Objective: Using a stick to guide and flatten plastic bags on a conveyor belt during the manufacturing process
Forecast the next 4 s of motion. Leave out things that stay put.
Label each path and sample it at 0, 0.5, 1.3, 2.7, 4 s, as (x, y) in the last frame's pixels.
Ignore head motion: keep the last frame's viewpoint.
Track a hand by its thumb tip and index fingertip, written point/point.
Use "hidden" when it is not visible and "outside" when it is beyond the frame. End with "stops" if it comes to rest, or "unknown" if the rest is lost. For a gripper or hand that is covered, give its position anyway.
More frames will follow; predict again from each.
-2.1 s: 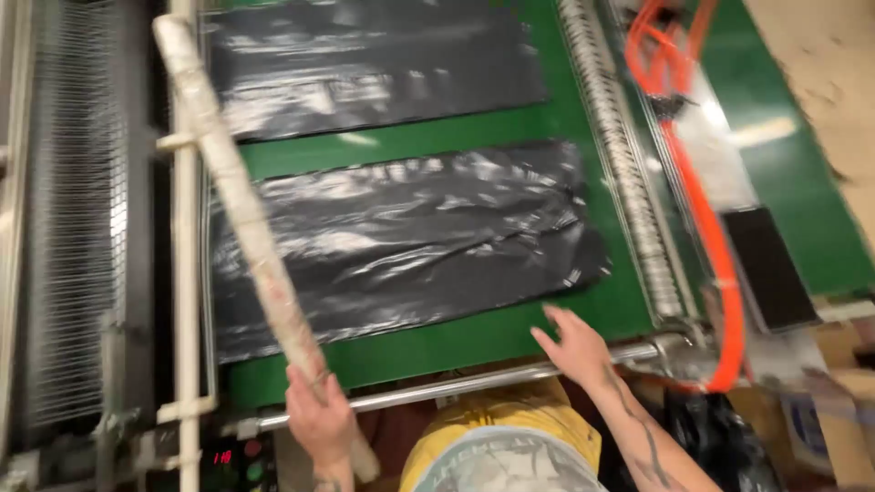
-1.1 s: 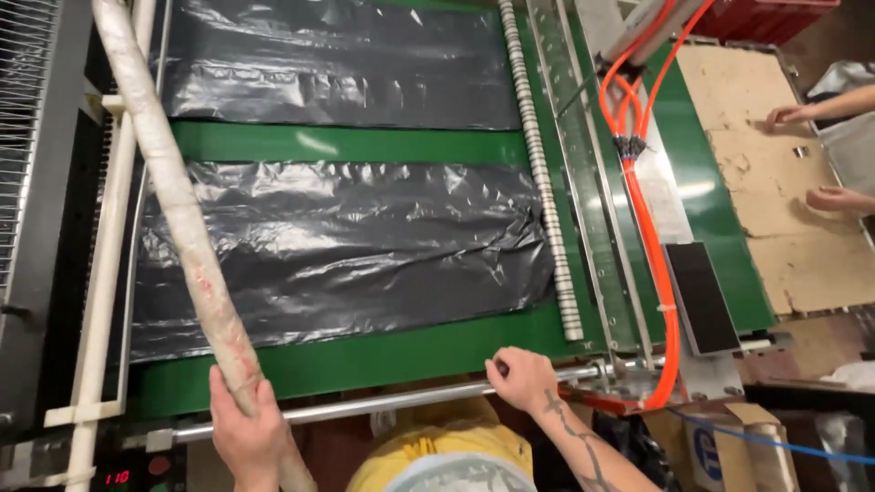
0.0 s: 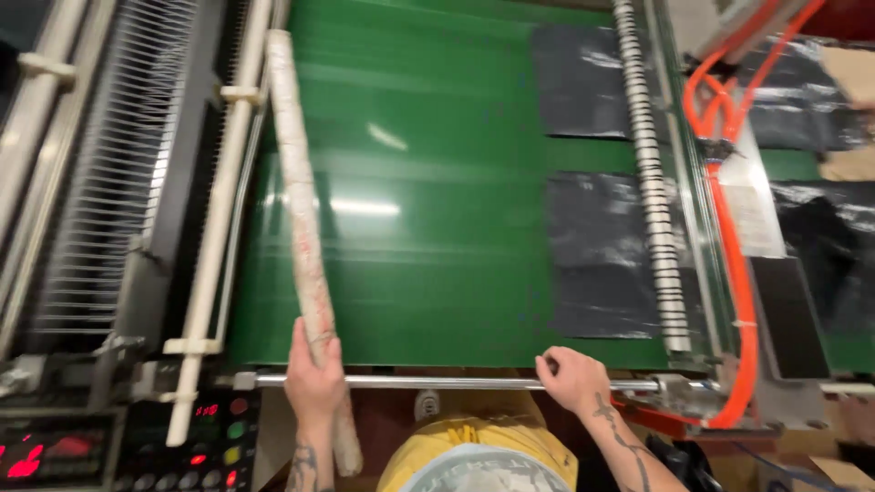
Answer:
long white wrapped stick: (306, 250) (362, 203) (369, 216) (323, 203) (310, 263)
left hand: (333, 344)/(301, 321) (378, 250)/(350, 225) (342, 339)/(324, 304) (337, 247)/(306, 227) (326, 352)/(298, 326)
right hand: (541, 360)/(549, 379) (541, 361)/(548, 375) (522, 336)/(532, 316) (512, 339)/(530, 304) (505, 345)/(521, 309)

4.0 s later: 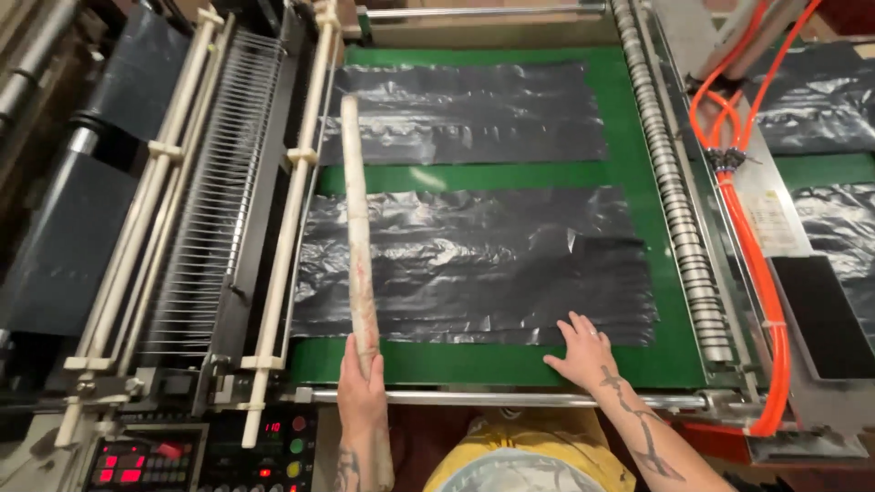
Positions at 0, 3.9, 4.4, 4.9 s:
long white wrapped stick: (361, 280) hidden hidden (340, 245)

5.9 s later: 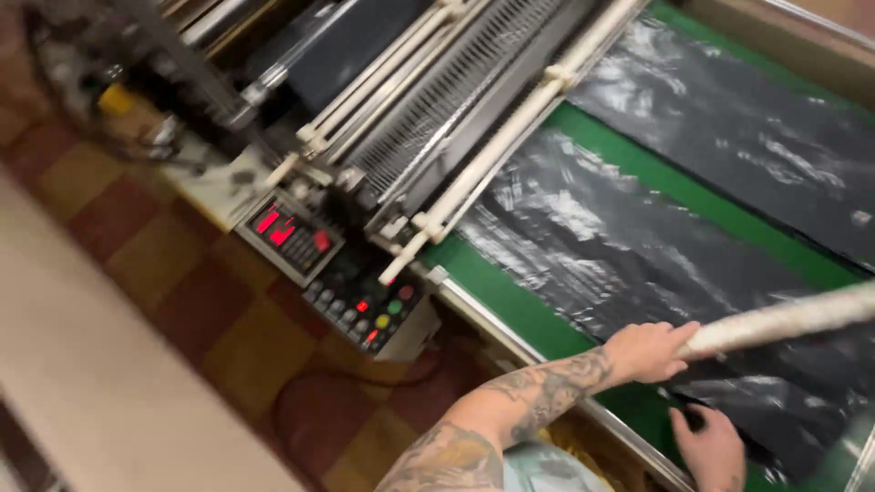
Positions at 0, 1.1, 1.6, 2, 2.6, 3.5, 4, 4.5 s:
long white wrapped stick: (759, 327) (538, 173) (734, 318) (625, 250) (523, 195) (676, 312) hidden hidden
left hand: (683, 368)/(696, 326) (534, 250)/(509, 215) (719, 353)/(708, 311) (545, 316)/(551, 281) (512, 281)/(493, 252) (613, 349)/(619, 315) unknown
right hand: (675, 413)/(689, 408) (671, 406)/(698, 397) (668, 407)/(694, 398) (686, 406)/(707, 402) (672, 407)/(704, 396) (674, 419)/(690, 416) outside outside

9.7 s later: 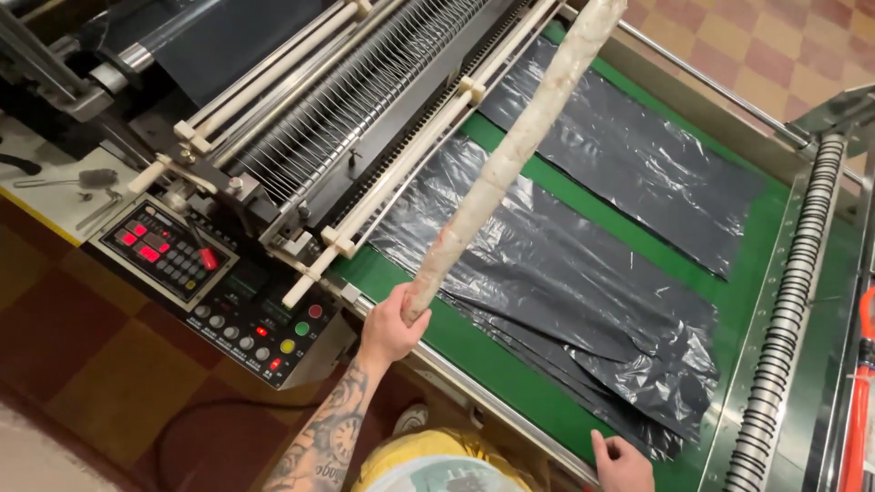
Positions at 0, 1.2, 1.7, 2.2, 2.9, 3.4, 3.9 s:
long white wrapped stick: (485, 194) (430, 178) (432, 190) (434, 204) (617, 290) (577, 268) (462, 209)
left hand: (428, 312)/(417, 291) (408, 321)/(396, 287) unknown
right hand: (595, 432)/(598, 461) outside outside outside outside (580, 422)/(590, 413) (566, 420)/(575, 414)

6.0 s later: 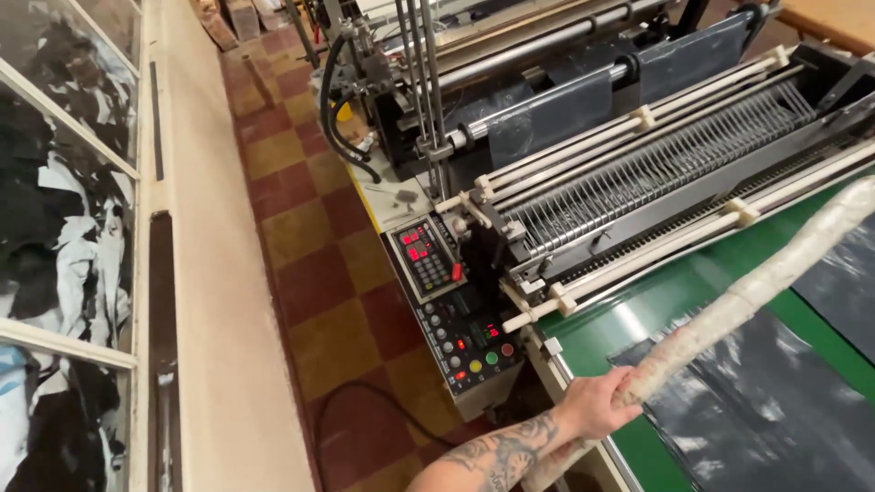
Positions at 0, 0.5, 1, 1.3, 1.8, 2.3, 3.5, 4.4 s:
long white wrapped stick: (711, 325) (704, 332) (705, 300) (830, 426) outside (746, 451) (760, 382) (696, 351)
left hand: (644, 408)/(637, 371) (647, 408)/(637, 371) (673, 349)/(667, 323) (817, 457)/(802, 424) outside outside/(647, 460) (757, 423)/(736, 377) (639, 437)/(628, 387)

